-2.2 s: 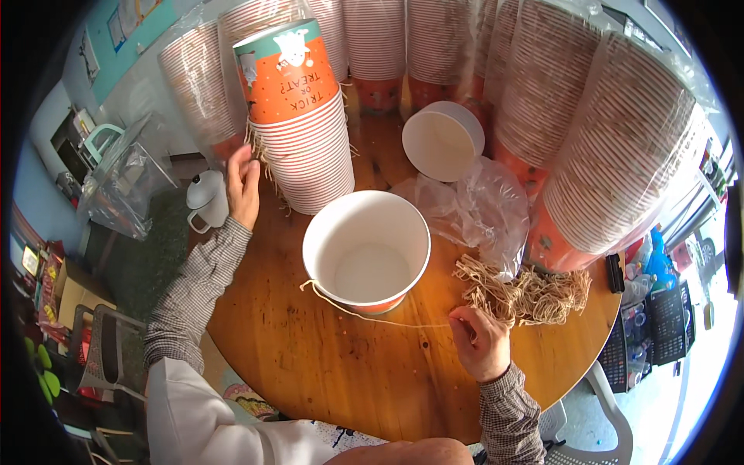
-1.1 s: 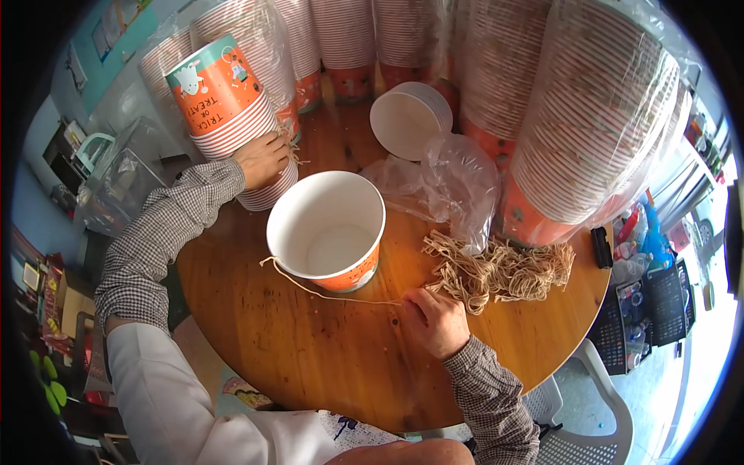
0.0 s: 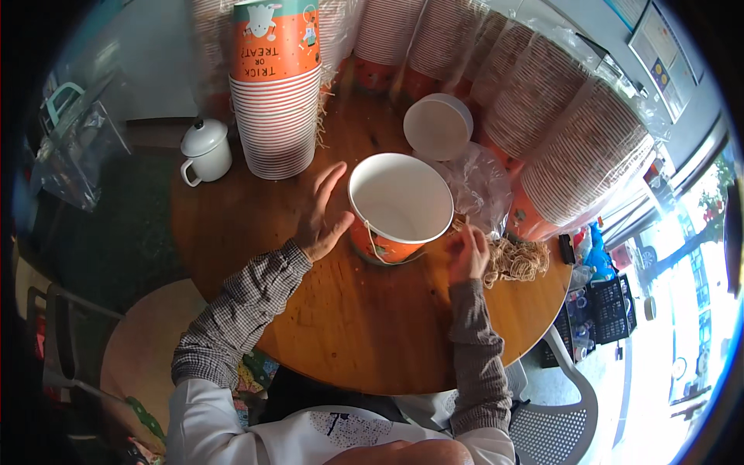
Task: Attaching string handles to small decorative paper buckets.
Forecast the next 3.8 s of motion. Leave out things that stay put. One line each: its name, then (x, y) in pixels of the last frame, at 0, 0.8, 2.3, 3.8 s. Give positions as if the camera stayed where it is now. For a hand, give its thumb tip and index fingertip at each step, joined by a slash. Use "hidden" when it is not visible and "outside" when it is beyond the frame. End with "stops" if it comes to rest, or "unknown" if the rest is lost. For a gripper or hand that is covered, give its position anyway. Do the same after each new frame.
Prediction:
tan twine string: (395, 263) (373, 247) (370, 251) (367, 251)
left hand: (356, 213)/(345, 168) (316, 182)/(300, 147) outside outside
right hand: (470, 225)/(465, 227) (436, 229)/(434, 228) (422, 247)/(423, 247) (414, 251)/(415, 248)

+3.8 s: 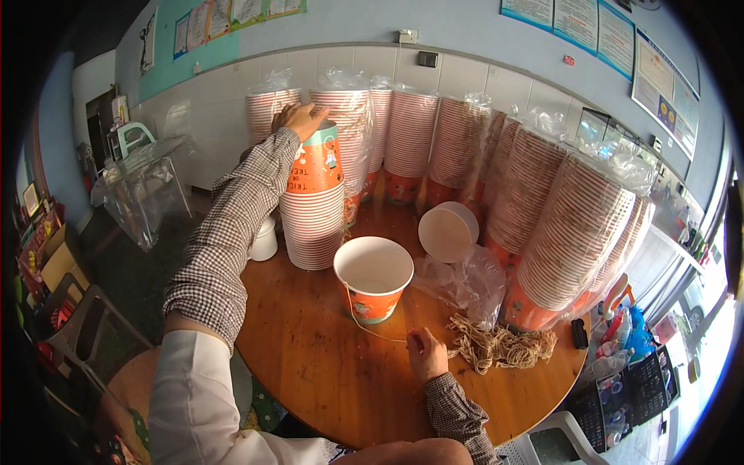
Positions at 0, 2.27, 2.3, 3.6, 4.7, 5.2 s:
orange paper bucket with white inside: (373, 278) (373, 278) (373, 278) (378, 278) (375, 294) (376, 295)
tan twine string: (372, 334) (379, 328) (377, 327) (373, 331) (388, 341) (405, 329)
left hand: (330, 109)/(312, 105) (395, 346)/(403, 336) (394, 344)/(403, 334) (344, 273)/(346, 267) (346, 297)/(346, 273) (345, 300)/(345, 270)
right hand: (413, 337)/(414, 335) (447, 327)/(446, 328) (446, 325)/(445, 326) (401, 327)/(401, 325) (400, 337)/(400, 334) (387, 349)/(385, 344)

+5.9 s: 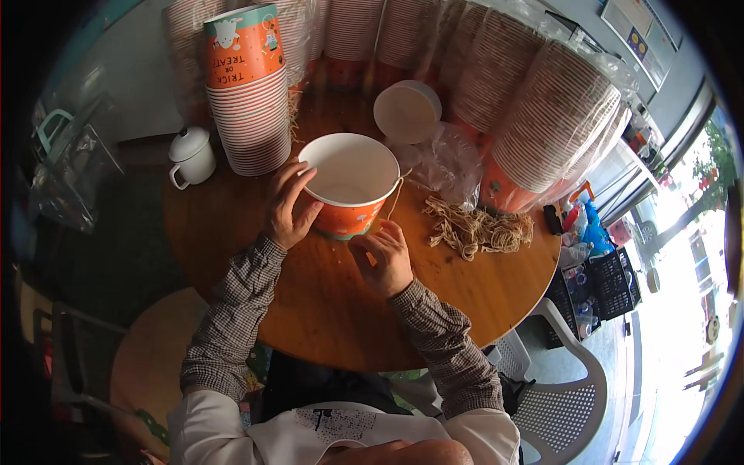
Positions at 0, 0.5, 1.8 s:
left hand: (322, 198)/(312, 165) (305, 264)/(299, 235) (554, 419)/(562, 411)
right hand: (358, 245)/(356, 243) (376, 222)/(377, 219) (368, 241)/(374, 240)

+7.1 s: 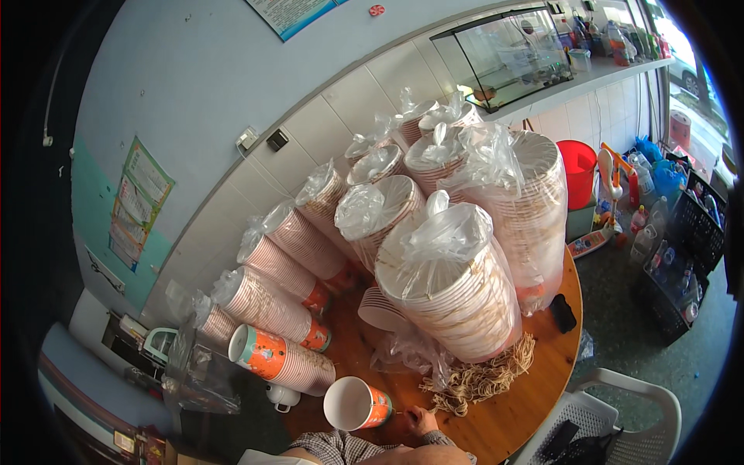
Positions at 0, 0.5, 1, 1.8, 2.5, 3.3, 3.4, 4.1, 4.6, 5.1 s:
tan twine string: (395, 413) (397, 415) (399, 416) (398, 389) (407, 387) (394, 407) (392, 408) (394, 409) (396, 405) (398, 404)
right hand: (407, 413)/(409, 410) (407, 415)/(408, 412) (405, 396)/(409, 395) (405, 386)/(407, 385) (419, 380)/(420, 378) (410, 400)/(410, 400) (407, 407)/(407, 406) (405, 417)/(405, 412) (407, 414)/(409, 411) (413, 413)/(416, 410)

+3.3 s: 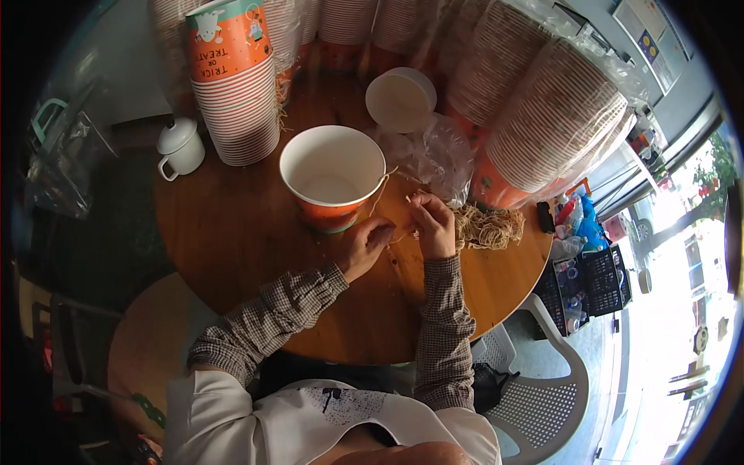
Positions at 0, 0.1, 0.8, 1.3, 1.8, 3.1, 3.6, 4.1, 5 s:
left hand: (391, 230)/(392, 228) (390, 230)/(388, 227) (383, 225)/(375, 229) (380, 226)/(377, 224) stops
right hand: (417, 201)/(413, 203) (410, 209)/(406, 209) (391, 227)/(391, 221) (390, 227)/(390, 225) (394, 229)/(396, 227) stops

